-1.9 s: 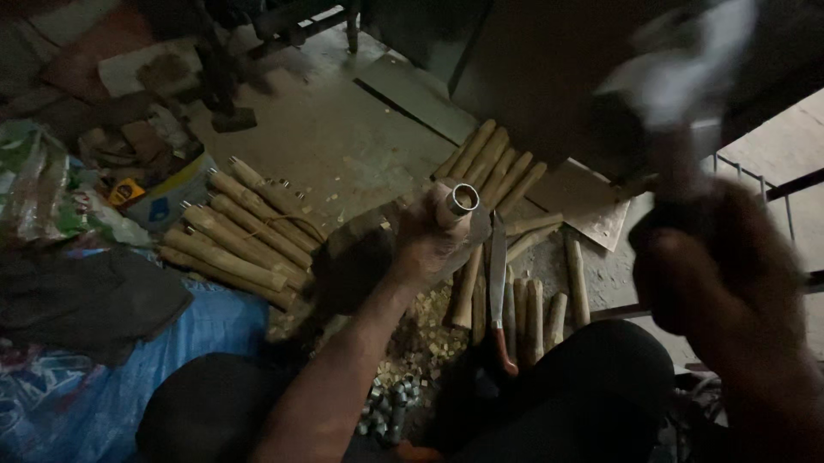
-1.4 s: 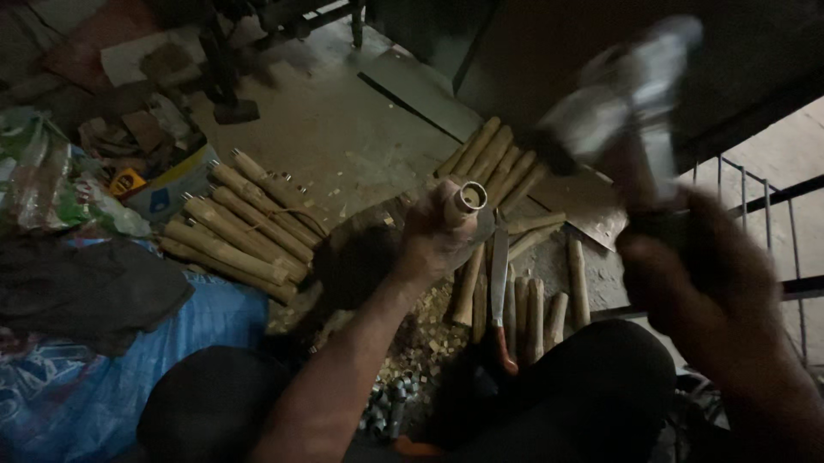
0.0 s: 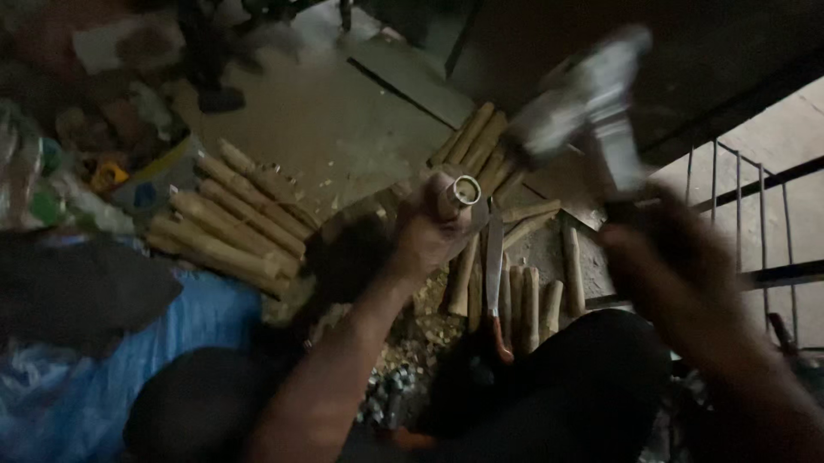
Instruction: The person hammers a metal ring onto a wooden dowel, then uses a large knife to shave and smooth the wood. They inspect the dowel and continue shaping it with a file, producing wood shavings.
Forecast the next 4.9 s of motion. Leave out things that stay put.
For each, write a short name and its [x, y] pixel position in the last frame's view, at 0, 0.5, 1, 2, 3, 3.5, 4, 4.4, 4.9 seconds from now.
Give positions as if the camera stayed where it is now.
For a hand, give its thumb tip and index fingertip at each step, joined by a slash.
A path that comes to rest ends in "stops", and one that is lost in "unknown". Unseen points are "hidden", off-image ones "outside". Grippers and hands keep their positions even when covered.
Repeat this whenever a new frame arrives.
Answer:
wooden dowel with metal ring: [451, 203] [451, 199] [447, 203] [445, 206] [436, 189] [428, 197] [427, 208] [416, 187] [440, 185]
ball-peen hammer: [618, 161] [664, 150] [688, 143] [523, 222] [586, 265] [517, 191] [491, 204] [499, 213] [514, 193]
left hand: [468, 210]/[451, 213] [470, 206]/[450, 208] [476, 205]/[459, 195] [476, 228]/[454, 206] [459, 189]/[444, 171] [437, 185]/[441, 175] [450, 198]/[443, 184] [431, 213]/[438, 189] [464, 193]/[434, 171]
right hand: [605, 241]/[601, 223] [633, 232]/[636, 208] [617, 215]/[618, 201] [542, 253]/[538, 230] [547, 304]/[555, 272] [526, 234]/[525, 219] [507, 230]/[509, 222] [512, 237]/[507, 218] [500, 236]/[503, 216]

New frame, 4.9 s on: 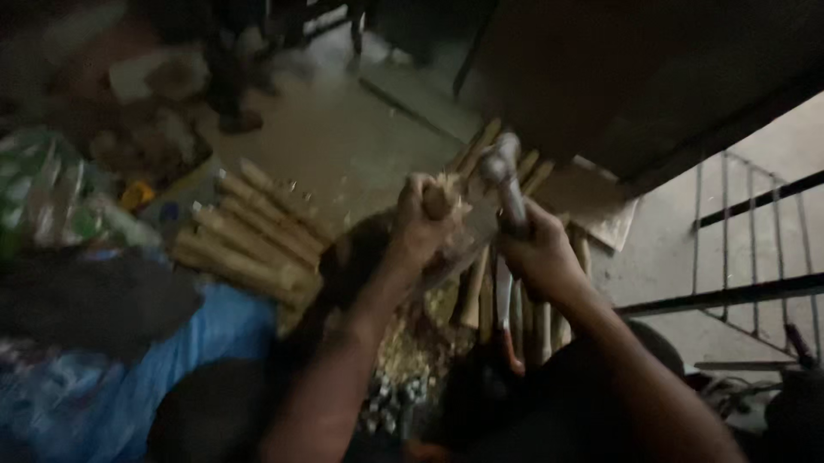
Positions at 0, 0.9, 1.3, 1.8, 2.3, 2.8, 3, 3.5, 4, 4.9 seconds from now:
wooden dowel with metal ring: [438, 202] [464, 227] [452, 224] [427, 204] [425, 218] [434, 199] [431, 211] [423, 214] [429, 206] [451, 225]
ball-peen hammer: [512, 206] [468, 241] [467, 238] [537, 209] [492, 191] [534, 143] [509, 176] [480, 208] [519, 175] [472, 232]
left hand: [461, 208]/[432, 189] [458, 187]/[455, 148] [450, 186]/[460, 155] [446, 203]/[438, 201] [448, 206]/[435, 201] [450, 206]/[434, 196] [448, 207]/[432, 197] [447, 202]/[427, 189] [451, 207]/[427, 190] [443, 178]/[443, 149]
right hand: [500, 248]/[502, 228] [465, 265]/[479, 242] [468, 260]/[479, 238] [534, 249]/[538, 225] [522, 226]/[522, 209] [525, 205]/[528, 201] [514, 210]/[515, 208] [500, 223]/[497, 212] [509, 219]/[513, 196] [469, 255]/[483, 239]

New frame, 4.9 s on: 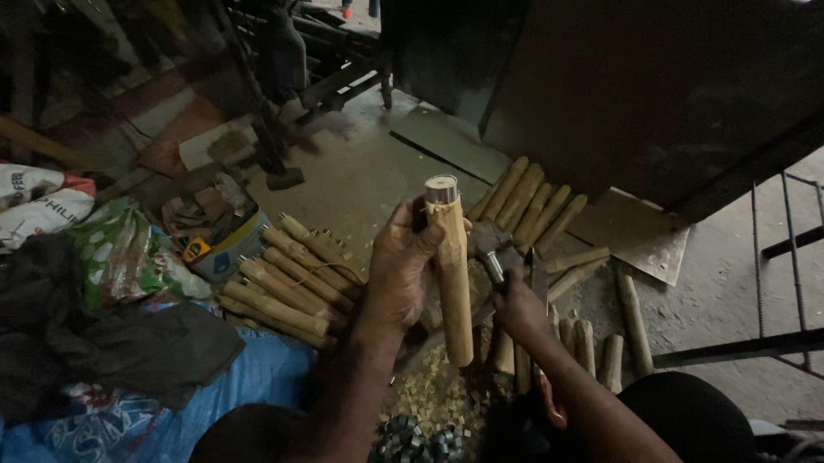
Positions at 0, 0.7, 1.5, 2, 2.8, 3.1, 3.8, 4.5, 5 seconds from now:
wooden dowel with metal ring: [452, 270] [451, 277] [445, 244] [431, 251] [441, 253] [432, 258] [437, 257] [451, 257] [444, 266]
ball-peen hammer: [496, 270] [493, 275] [533, 245] [455, 256] [475, 255] [511, 239] [491, 269] stops
left hand: [438, 228]/[444, 199] [423, 220]/[457, 210] [466, 249]/[456, 239] [448, 253]/[444, 249] [448, 257]/[443, 245] [455, 237]/[428, 209] [468, 225]/[434, 202] [433, 215]/[444, 186] [414, 207]/[446, 181]
right hand: [494, 293]/[507, 277] [492, 295]/[506, 279] [537, 273]/[550, 261] [533, 261]/[536, 257] [545, 232]/[538, 233] [519, 262]/[527, 256] [493, 293]/[504, 275] stops

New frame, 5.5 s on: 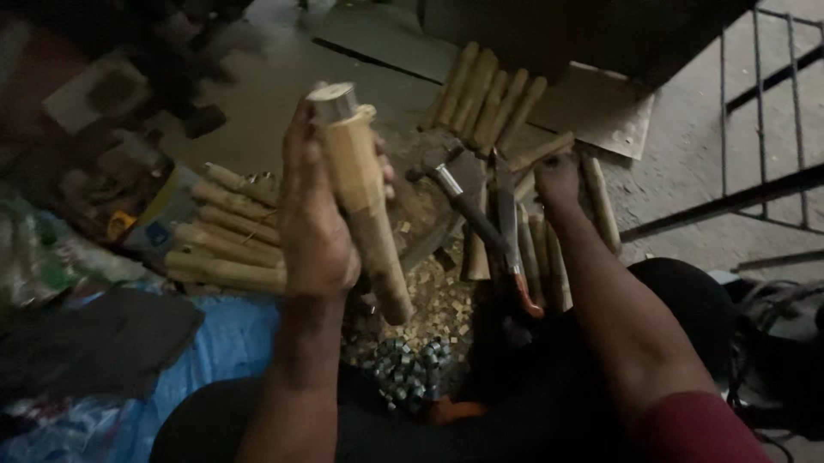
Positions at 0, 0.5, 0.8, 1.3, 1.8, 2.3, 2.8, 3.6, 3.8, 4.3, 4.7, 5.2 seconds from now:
wooden dowel with metal ring: [364, 206] [380, 193] [388, 194] [418, 234] [383, 251] [383, 252] [391, 249] [405, 229] [391, 282] [398, 248] [390, 266] [401, 245]
large knife with orange handle: [510, 231] [510, 231] [516, 187] outside [500, 66] [392, 278] [393, 281] [360, 249] [402, 153] [390, 274] [385, 292] [387, 259]
left hand: [305, 148]/[327, 106] [341, 148]/[364, 123] [369, 141]/[373, 116] [437, 164]/[441, 163] [400, 226]/[402, 220] [418, 256]/[414, 239] [424, 271]/[427, 255] [421, 241]/[424, 241] [428, 260]/[422, 250] [426, 267]/[431, 255] [434, 254]/[440, 244] [437, 265]/[435, 243]
right hand: [535, 164]/[538, 163] [493, 258]/[503, 254] [494, 249]/[504, 250] [557, 97]/[554, 89] [486, 185]/[478, 173] [450, 246]/[441, 222] [442, 251]/[428, 221] [450, 245]/[425, 219] [453, 208]/[440, 198] [450, 254]/[432, 220] [442, 281]/[419, 247] [442, 266]/[425, 245]

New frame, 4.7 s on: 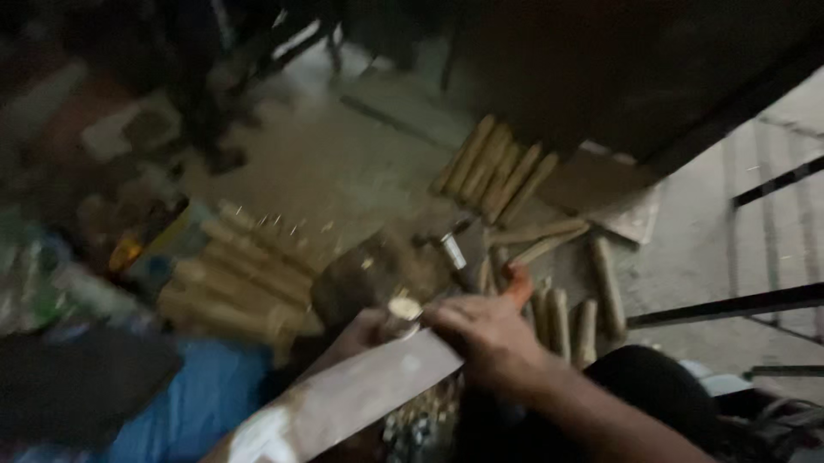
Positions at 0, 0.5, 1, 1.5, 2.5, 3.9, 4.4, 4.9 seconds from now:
wooden dowel with metal ring: [397, 327] [411, 305] [406, 301] [400, 297] [421, 292] [419, 292] [417, 279] [410, 299]
large knife with orange handle: [380, 379] [377, 345] [417, 286] [400, 330] [379, 330] [378, 327] [409, 306] [405, 333]
left hand: [444, 321]/[452, 309] [446, 332]/[447, 306] [431, 318]/[433, 289] [422, 316]/[426, 299] [440, 325]/[432, 303] [429, 316]/[406, 291] [434, 313]/[427, 305] [414, 307]/[418, 305]
right hand: [448, 350]/[429, 311] [450, 334]/[435, 311] [474, 314]/[457, 289] [462, 316]/[452, 288] [463, 316]/[450, 303] [470, 327]/[454, 298] [482, 300]/[465, 278] [479, 316]/[461, 285]

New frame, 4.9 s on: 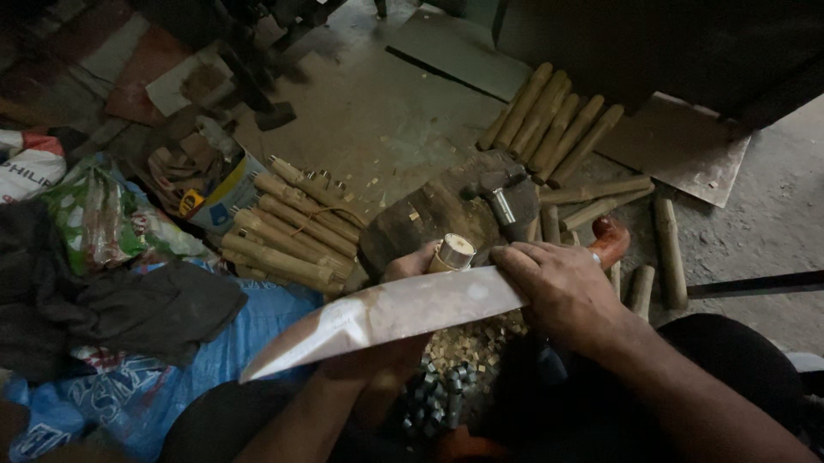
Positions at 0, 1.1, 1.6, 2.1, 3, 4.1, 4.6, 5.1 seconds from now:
wooden dowel with metal ring: [443, 266] [458, 258] [448, 276] [412, 334] [445, 261] [442, 254] [447, 251] [454, 254]
large knife with orange handle: [438, 302] [409, 294] [422, 296] [435, 298] [435, 294] [440, 282] [440, 280] [420, 284]
left hand: [447, 273]/[451, 273] [457, 286]/[439, 252] [477, 285]/[453, 254] [452, 266]/[455, 253] [440, 288]/[452, 265] [421, 255]/[469, 282] [469, 299]/[458, 267] [474, 298]/[440, 250]
right hand: [514, 287]/[494, 255] [498, 292]/[484, 257] [540, 219]/[529, 221] [499, 287]/[483, 267] [510, 283]/[490, 255] [510, 265]/[494, 243] [512, 279]/[493, 242] [505, 274]/[492, 260]

